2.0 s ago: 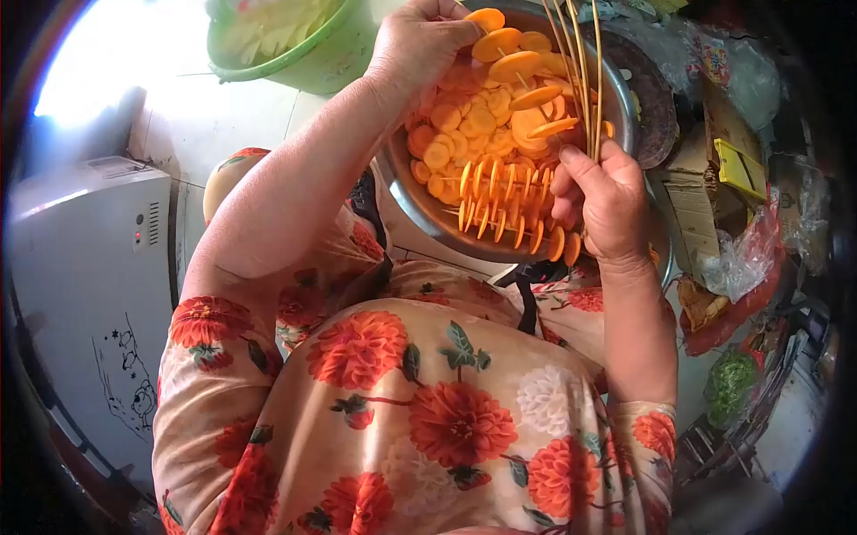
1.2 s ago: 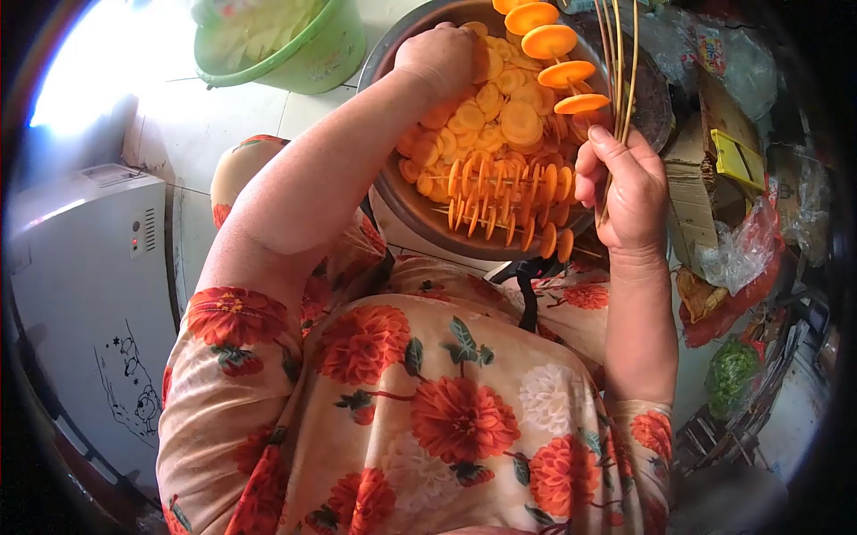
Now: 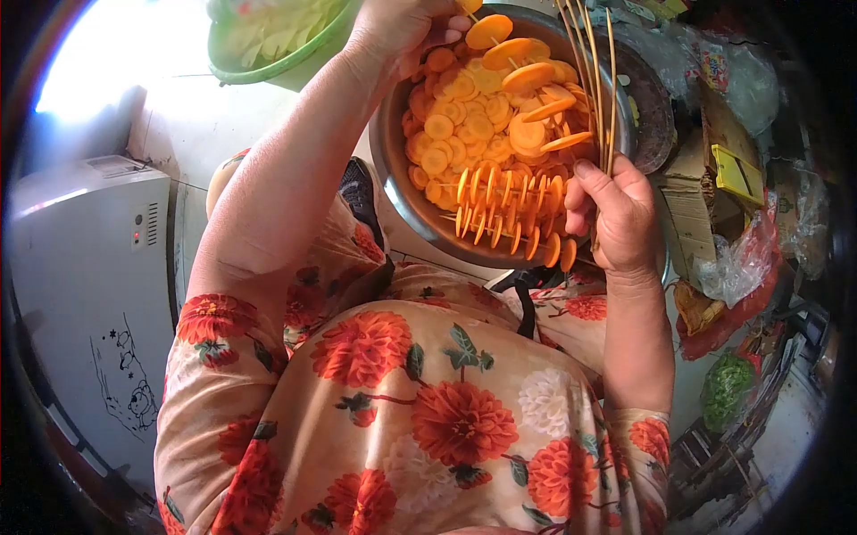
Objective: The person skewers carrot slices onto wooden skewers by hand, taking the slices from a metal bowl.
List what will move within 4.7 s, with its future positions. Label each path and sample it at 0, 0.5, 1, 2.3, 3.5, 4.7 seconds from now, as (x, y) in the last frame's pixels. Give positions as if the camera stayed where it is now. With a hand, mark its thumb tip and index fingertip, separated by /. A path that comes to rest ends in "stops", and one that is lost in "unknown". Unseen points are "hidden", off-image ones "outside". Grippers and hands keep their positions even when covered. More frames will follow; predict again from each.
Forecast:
bunch of wooden skewers: (601, 104) (594, 104) (614, 102) (605, 96) (654, 154) (668, 175)
wooden skewer with carrot slices: (533, 83) (532, 84) (544, 82) (526, 70) (585, 120) (589, 130)
round carrot slice: (489, 31) (491, 33) (499, 30) (494, 28) (546, 63) hidden
round carrot slice: (467, 5) (483, 10) (483, 18) (478, 12) hidden hidden
left hand: (453, 1)/outside (460, 13)/(460, 16) (475, 17)/(480, 13) outside (485, 126)/(509, 129) (583, 209)/(598, 172)
right hand: (586, 164)/(574, 165) (577, 162)/(565, 161) (595, 152)/(585, 157) (587, 166)/(577, 172) (634, 211)/(622, 215) (625, 252)/(599, 241)

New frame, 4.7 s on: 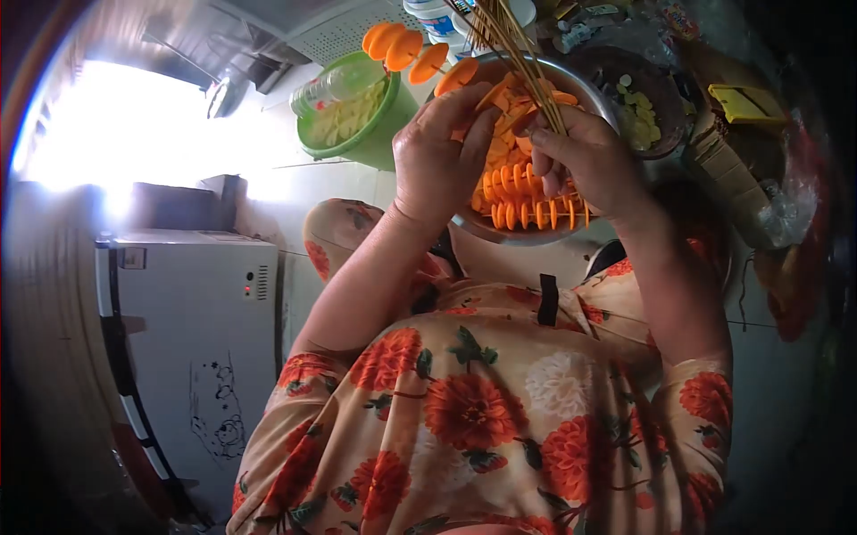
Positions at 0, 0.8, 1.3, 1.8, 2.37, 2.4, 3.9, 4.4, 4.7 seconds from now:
bunch of wooden skewers: (528, 74) (524, 82) (520, 97) (520, 94) (518, 106) (517, 106) (513, 104) (509, 111) (508, 116)
wooden skewer with carrot slices: (459, 78) (447, 91) (449, 101) (449, 101) (444, 115) stops
left hand: (491, 117)/(482, 94) (440, 116)/(420, 88) (461, 123)/(461, 99) (466, 126)/(459, 106) (424, 118)/(411, 99) (425, 119)/(412, 99) (408, 117)/(393, 101) (373, 111)/(354, 98) (382, 109)/(366, 104)
right hand: (536, 129)/(528, 138) (528, 137)/(523, 149) (524, 148)/(524, 160) (522, 147)/(522, 159) (520, 158)/(521, 170) (520, 158)/(522, 170) (519, 155)/(517, 164) (523, 166)/(520, 174) (520, 166)/(516, 176)

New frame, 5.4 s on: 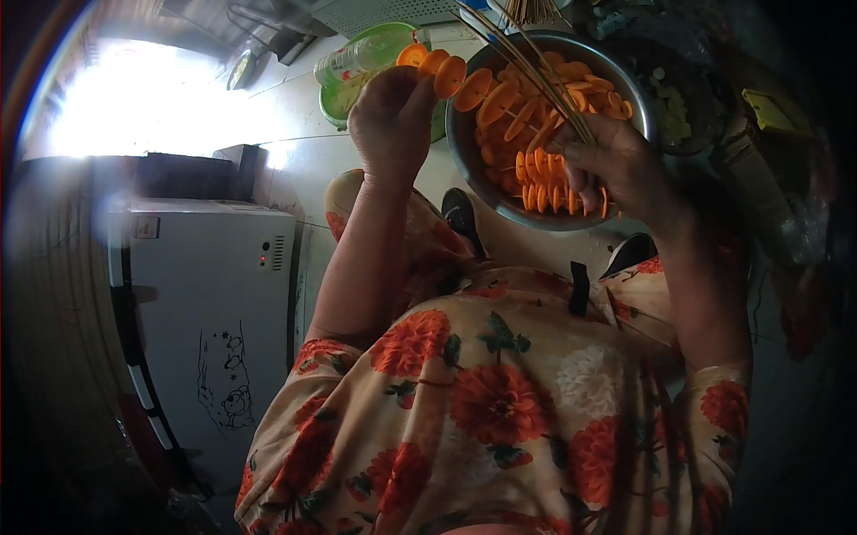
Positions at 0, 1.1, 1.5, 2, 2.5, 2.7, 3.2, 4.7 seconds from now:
bunch of wooden skewers: (554, 91) (551, 95) (557, 99) (565, 105) (602, 137) (606, 137) (637, 89) (563, 70)
wooden skewer with carrot slices: (482, 94) (484, 102) (490, 100) (501, 100) (564, 168) (566, 157) stops
left hand: (427, 84)/(419, 79) (416, 84)/(413, 74) (425, 81)/(418, 74) (432, 90)/(420, 74) (431, 119)/(427, 99) (453, 125)/(451, 108) (486, 107)/(485, 95) (490, 57)/(492, 54)
right hand: (566, 144)/(557, 151) (564, 147)/(559, 158) (566, 147)/(555, 153) (570, 143)/(563, 150) (626, 170)/(623, 175) (631, 174)/(628, 177) (643, 130)/(639, 130) (575, 109)/(566, 109)

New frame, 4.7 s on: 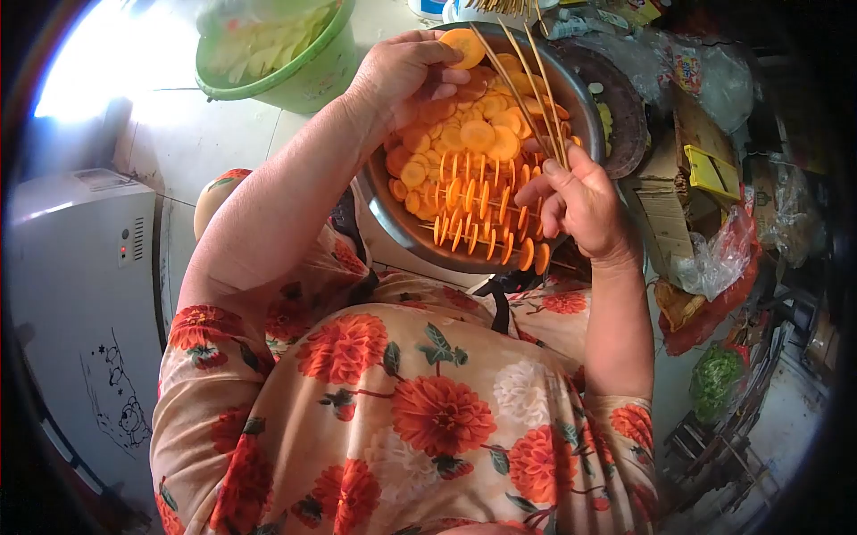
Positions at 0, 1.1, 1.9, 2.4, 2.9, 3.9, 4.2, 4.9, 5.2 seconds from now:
bunch of wooden skewers: (549, 107) (571, 102) (573, 110) (563, 107) (597, 107) (559, 104) (560, 106) (567, 112) (612, 110)
wooden skewer with carrot slices: (514, 94) (510, 99) (506, 102) (520, 108) (557, 105) (497, 102) (498, 104) (510, 99) (563, 95)
round carrot slice: (461, 48) (454, 33) (455, 36) (510, 78) (564, 122) (535, 157) (535, 159) (538, 140) (576, 127)
round carrot slice: hidden hidden hidden hidden hidden (431, 20) (429, 20) (524, 118) (565, 102)
left hand: (452, 51)/(452, 45) (446, 39)/(447, 33) (453, 43)/(449, 38) (507, 86)/(500, 80) (484, 113)/(491, 100) (422, 28)/(419, 23) (422, 26)/(422, 20) (515, 124)/(514, 115) (495, 94)/(504, 79)
right hand: (550, 163)/(532, 151) (557, 159)/(545, 150) (553, 164)/(544, 159) (548, 152)/(536, 152) (574, 143)/(562, 147) (547, 174)/(535, 173) (545, 177)/(536, 174) (545, 159)/(537, 165) (586, 149)/(573, 153)

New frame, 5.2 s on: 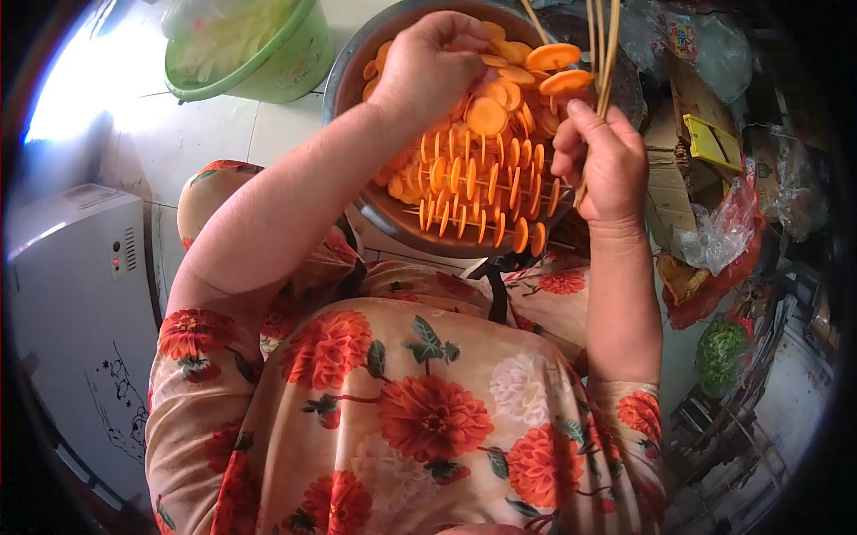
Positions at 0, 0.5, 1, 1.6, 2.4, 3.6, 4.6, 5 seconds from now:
bunch of wooden skewers: (604, 64) (608, 73) (572, 77) (566, 77) (587, 68) (603, 77) (585, 82) (576, 82)
wooden skewer with carrot slices: (550, 51) (558, 62) (509, 70) (500, 73) (529, 56) (548, 62) (529, 68) (521, 72)
round carrot slice: (566, 83) (570, 89) (542, 117) (535, 121) (552, 93) (565, 95) (549, 99) (539, 103)
round carrot slice: (553, 58) (558, 62) (526, 90) (519, 96) (538, 68) (551, 67) (532, 73) (523, 76)
round carrot slice: hidden hidden (440, 5) outside (526, 50) (541, 45) (521, 51) (512, 57)
left hand: (477, 55)/(486, 39) (480, 97)/(472, 84) (428, 8)/(429, 3) outside (486, 42)/(491, 39) (435, 60)/(431, 41) (420, 54)/(419, 34) (408, 100)/(411, 82)
right hand: (579, 105)/(566, 111) (584, 110)/(571, 118) (558, 134)/(548, 145) (550, 139)/(544, 152) (566, 113)/(556, 123) (581, 116)/(567, 121) (565, 122)/(552, 128) (558, 121)/(547, 132)

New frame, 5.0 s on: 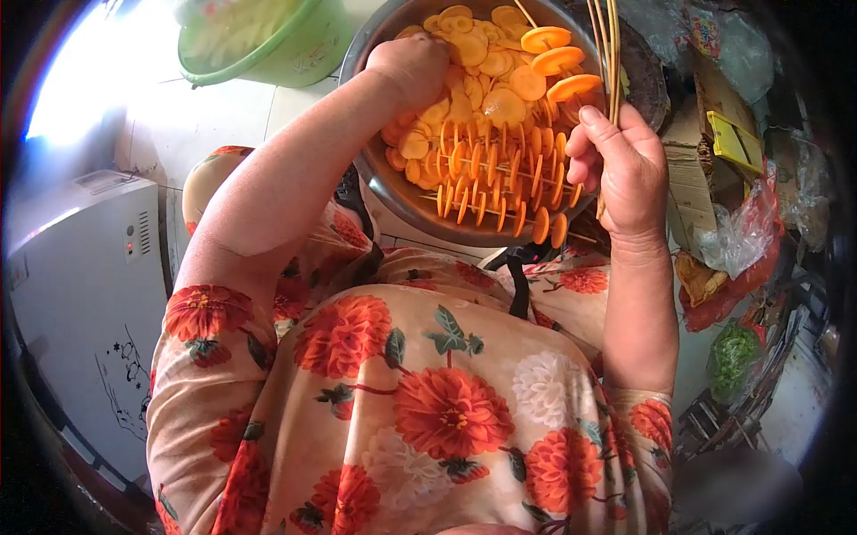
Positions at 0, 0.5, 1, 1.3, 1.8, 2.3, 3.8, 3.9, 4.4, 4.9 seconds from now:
bunch of wooden skewers: (611, 70) (613, 69) (614, 65) (615, 63) (619, 69) (582, 63) (609, 55) (621, 55) (620, 68) (590, 67)
wooden skewer with carrot slices: (554, 56) (557, 56) (558, 55) (559, 55) (563, 58) (515, 61) (550, 41) (565, 41) (564, 52) (522, 54)
round carrot slice: (573, 88) (576, 87) (578, 86) (579, 86) (582, 89) (552, 108) (572, 85) (583, 82) (583, 91) (559, 109)
round carrot slice: (557, 60) (560, 59) (561, 60) (562, 60) (566, 61) (530, 83) (557, 58) (570, 54) (569, 64) (539, 82)
round carrot slice: (546, 40) (548, 38) (549, 38) (550, 38) (555, 39) (517, 63) (546, 34) (561, 32) (559, 42) (526, 59)
round carrot slice: hidden hidden hidden hidden (454, 82) (449, 3) (534, 15) (550, 10) (548, 20) (512, 38)
left hand: (435, 81)/(437, 63) (459, 24)/(456, 9) (430, 108)/(434, 88) (469, 35)/(465, 14) (447, 95)/(452, 74) (435, 2)/(437, 3) (462, 6)/outside outside (489, 58)/(487, 44) outside

